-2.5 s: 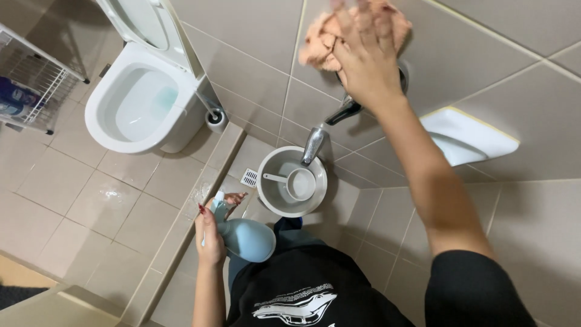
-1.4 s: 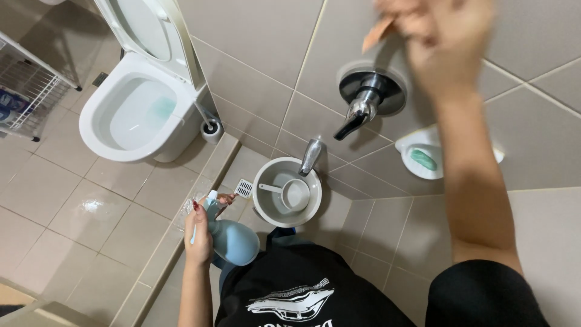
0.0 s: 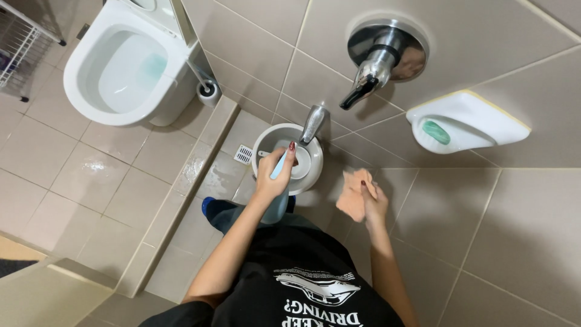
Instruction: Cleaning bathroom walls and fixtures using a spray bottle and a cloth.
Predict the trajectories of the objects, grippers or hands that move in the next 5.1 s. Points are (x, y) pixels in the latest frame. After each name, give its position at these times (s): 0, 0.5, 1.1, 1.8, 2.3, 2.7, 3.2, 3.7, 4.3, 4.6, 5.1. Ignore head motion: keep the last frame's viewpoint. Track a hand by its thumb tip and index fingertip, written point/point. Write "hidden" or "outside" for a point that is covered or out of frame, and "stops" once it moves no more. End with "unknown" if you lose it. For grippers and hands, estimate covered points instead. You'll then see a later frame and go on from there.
light blue spray bottle: (277, 195) (263, 214) (255, 216) (262, 198) (261, 209) (264, 203) (265, 208) (274, 210) (241, 245) (245, 267) (209, 299)
peach cleaning cloth: (356, 193) (297, 108) (314, 90) (291, 82) (327, 108) (342, 91) (377, 116) (345, 124) (306, 201) (282, 240) (302, 246)
left hand: (292, 149)/(293, 160) (261, 181)/(267, 179) (248, 184)/(257, 185) (255, 172)/(264, 173) (254, 180)/(263, 181) (258, 175)/(268, 178) (261, 179)/(271, 182) (274, 183)/(282, 188) (253, 223)/(257, 226) (263, 254)/(268, 252) (222, 274)/(235, 263)
right hand: (363, 184)/(364, 182) (308, 124)/(299, 112) (310, 96)/(300, 80) (297, 95)/(284, 82) (335, 115)/(323, 104) (347, 103)/(339, 89) (369, 117)/(362, 108) (339, 127)/(335, 121) (314, 208)/(309, 194) (289, 241)/(283, 234) (317, 237)/(320, 235)

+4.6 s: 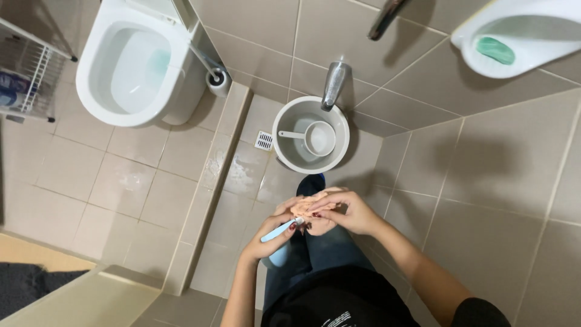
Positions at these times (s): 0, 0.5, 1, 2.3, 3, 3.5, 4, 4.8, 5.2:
light blue spray bottle: (278, 245) (243, 282) (275, 279) (296, 256) (304, 195) (307, 194) (301, 200) stops
peach cleaning cloth: (314, 212) (339, 208) (294, 236) (348, 167) (336, 86) (345, 115) (338, 105) (355, 147) (377, 86)
left hand: (295, 228)/(300, 227) (253, 254)/(266, 242) (290, 260)/(297, 251) (329, 257)/(330, 246) (328, 183)/(328, 179) (332, 184)/(330, 181) (323, 191)/(323, 185) (315, 193)/(316, 188) (315, 189)/(316, 184)
right hand: (322, 212)/(314, 205) (356, 195)/(359, 191) (331, 234)/(341, 229) (363, 154)/(355, 159) (325, 72)/(335, 76) (350, 101)/(340, 103) (358, 92)/(339, 95) (357, 139)/(356, 135) (376, 99)/(377, 90)

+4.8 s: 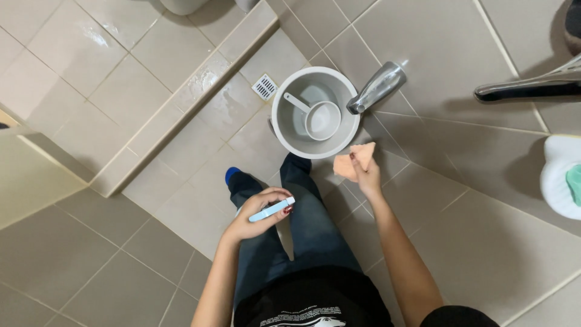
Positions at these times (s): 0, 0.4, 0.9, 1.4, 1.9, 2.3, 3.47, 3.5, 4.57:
light blue spray bottle: (261, 214) (265, 209) (278, 199) (294, 191) (288, 183) (284, 189) (243, 301) (243, 305) hidden
peach cleaning cloth: (353, 162) (414, 115) (371, 90) (354, 63) (377, 88) hidden outside outside (483, 309)
left hand: (288, 213)/(292, 206) (291, 207)/(294, 200) (300, 195)/(300, 190) (313, 185)/(315, 182) (305, 180)/(308, 174) (300, 181)/(305, 177) (270, 288)/(285, 276) (272, 290)/(287, 277) unknown
right hand: (359, 156)/(361, 150) (404, 128)/(412, 119) (366, 98)/(363, 85) (345, 72)/(341, 54) (376, 100)/(373, 90) (397, 123)/(394, 113) outside/(476, 279) outside/(466, 280) (564, 324)/(553, 300)

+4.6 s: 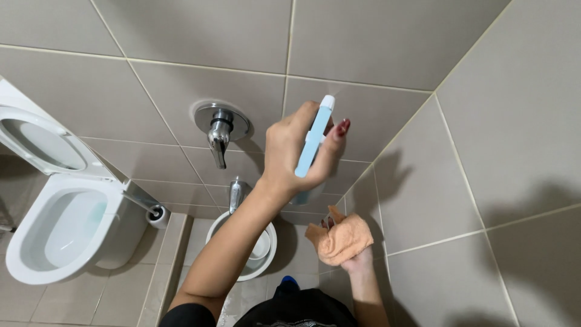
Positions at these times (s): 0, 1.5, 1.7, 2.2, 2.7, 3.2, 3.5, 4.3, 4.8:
light blue spray bottle: (309, 159) (274, 247) (273, 241) (259, 250) (258, 260) (247, 249) (263, 245) (251, 246) (257, 258)
peach cleaning cloth: (341, 239) hidden (327, 52) outside (314, 118) outside (365, 81) (492, 13) (364, 155)
left hand: (340, 132)/(326, 125) (275, 222)/(275, 215) (272, 217)/(273, 211) (256, 221)/(259, 216) (254, 229)/(256, 224) (246, 226)/(248, 223) (257, 220)/(258, 215) (245, 220)/(248, 218) (256, 232)/(260, 228)

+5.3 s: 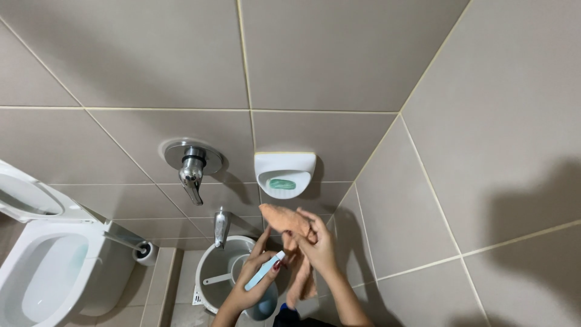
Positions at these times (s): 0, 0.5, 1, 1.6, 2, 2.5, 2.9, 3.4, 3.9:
light blue spray bottle: (262, 289) (270, 292) (258, 295) (240, 289) (230, 323) outside outside (203, 310) (214, 249)
peach cleaning cloth: (294, 236) (294, 249) (299, 235) (270, 225) (321, 265) outside outside (241, 308) (236, 241)
left hand: (277, 265)/(282, 255) (276, 261)/(281, 251) (269, 263)/(274, 255) (253, 260)/(245, 246) (254, 292)/(240, 276) outside/(221, 318) outside (241, 316)/(216, 300) (242, 254)/(214, 240)
right hand: (296, 232)/(301, 212) (299, 265)/(299, 250) (317, 213)/(311, 215) (278, 214)/(277, 208) (268, 268)/(260, 251) (226, 323)/outside outside (230, 293)/(237, 297) (239, 228)/(239, 234)

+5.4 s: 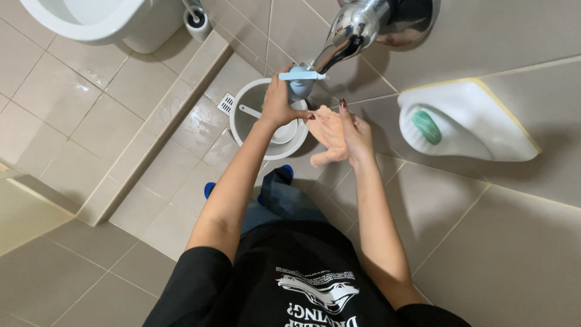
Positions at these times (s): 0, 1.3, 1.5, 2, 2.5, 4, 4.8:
peach cleaning cloth: (330, 134) (309, 154) (274, 160) (176, 191) (123, 194) (132, 214) (50, 269)
left hand: (310, 117)/(291, 64) (284, 167)/(272, 120) (272, 189)/(263, 141) (167, 196)/(156, 179) (183, 194)/(113, 167) (63, 216)/(108, 209) (43, 268)/(59, 232)
right hand: (344, 106)/(336, 118) (312, 158)/(311, 153) (280, 171)/(281, 165) (186, 160)/(191, 157) (51, 209)/(66, 209) (132, 183)/(129, 188) outside/(41, 245)

